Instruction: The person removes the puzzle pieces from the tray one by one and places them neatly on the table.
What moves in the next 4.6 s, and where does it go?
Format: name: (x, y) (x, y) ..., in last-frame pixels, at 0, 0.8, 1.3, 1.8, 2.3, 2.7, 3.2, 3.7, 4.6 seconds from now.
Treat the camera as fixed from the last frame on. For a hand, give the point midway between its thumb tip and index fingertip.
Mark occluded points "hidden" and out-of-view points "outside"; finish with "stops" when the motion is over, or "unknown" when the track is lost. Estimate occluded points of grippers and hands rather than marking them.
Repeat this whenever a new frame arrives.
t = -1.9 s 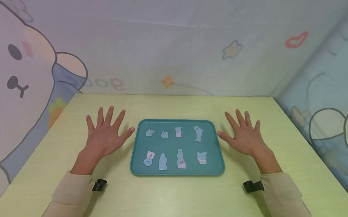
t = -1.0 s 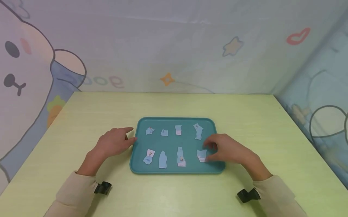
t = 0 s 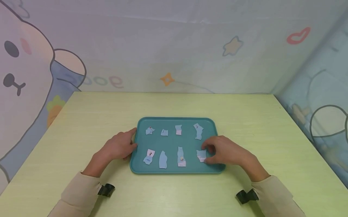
squarish blue and pink puzzle piece: (202, 156) (203, 153) (208, 146) (212, 141) (217, 134) (221, 130) (222, 126) (221, 123) (220, 122)
right hand: (201, 153) (202, 151) (208, 145) (211, 141) (215, 135) (218, 131) (220, 126) (219, 124) (217, 123)

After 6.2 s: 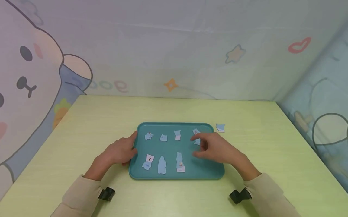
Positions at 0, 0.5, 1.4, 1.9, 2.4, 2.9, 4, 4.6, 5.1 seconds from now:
long blue puzzle piece with pink end: (180, 162) (180, 162) (180, 162) (180, 162) (181, 159) (184, 155) (197, 144) (202, 141) (208, 137)
right hand: (191, 146) (184, 156) (181, 159) (180, 159) (182, 156) (184, 152) (196, 141) (201, 139) (206, 135)

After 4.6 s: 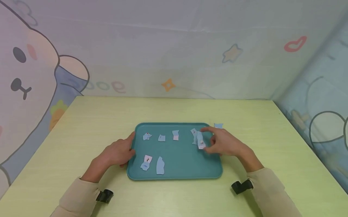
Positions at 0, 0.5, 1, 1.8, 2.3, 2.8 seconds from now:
long blue puzzle piece with pink end: (201, 140) (206, 136) (213, 134) (223, 130) (225, 129) hidden
right hand: (200, 139) (205, 135) (211, 133) (219, 129) (222, 129) unknown

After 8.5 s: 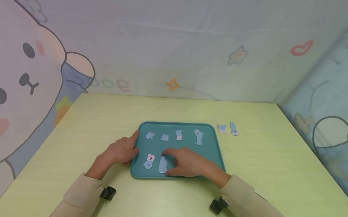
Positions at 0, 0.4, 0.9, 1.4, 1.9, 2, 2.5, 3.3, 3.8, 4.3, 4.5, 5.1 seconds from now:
long plain blue puzzle piece: (163, 165) (163, 164) (165, 160) (172, 154) (177, 152) (177, 152) (183, 146) (202, 134) (208, 132) (215, 129) (219, 128) (230, 127)
right hand: (164, 161) (164, 161) (165, 156) (172, 151) (176, 148) (177, 148) (183, 142) (201, 132) (205, 131) (213, 128) (216, 128) (226, 127)

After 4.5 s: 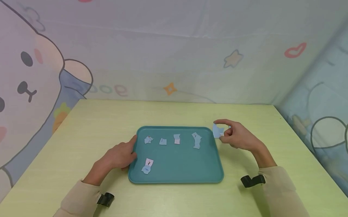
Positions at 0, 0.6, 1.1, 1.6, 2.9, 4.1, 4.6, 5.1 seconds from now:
long plain blue puzzle piece: (216, 131) (228, 129) (235, 130) (231, 137) (231, 137) (232, 138) (232, 138) (241, 133)
right hand: (214, 130) (223, 129) (231, 129) (232, 131) (226, 136) (227, 137) (227, 137) (234, 131)

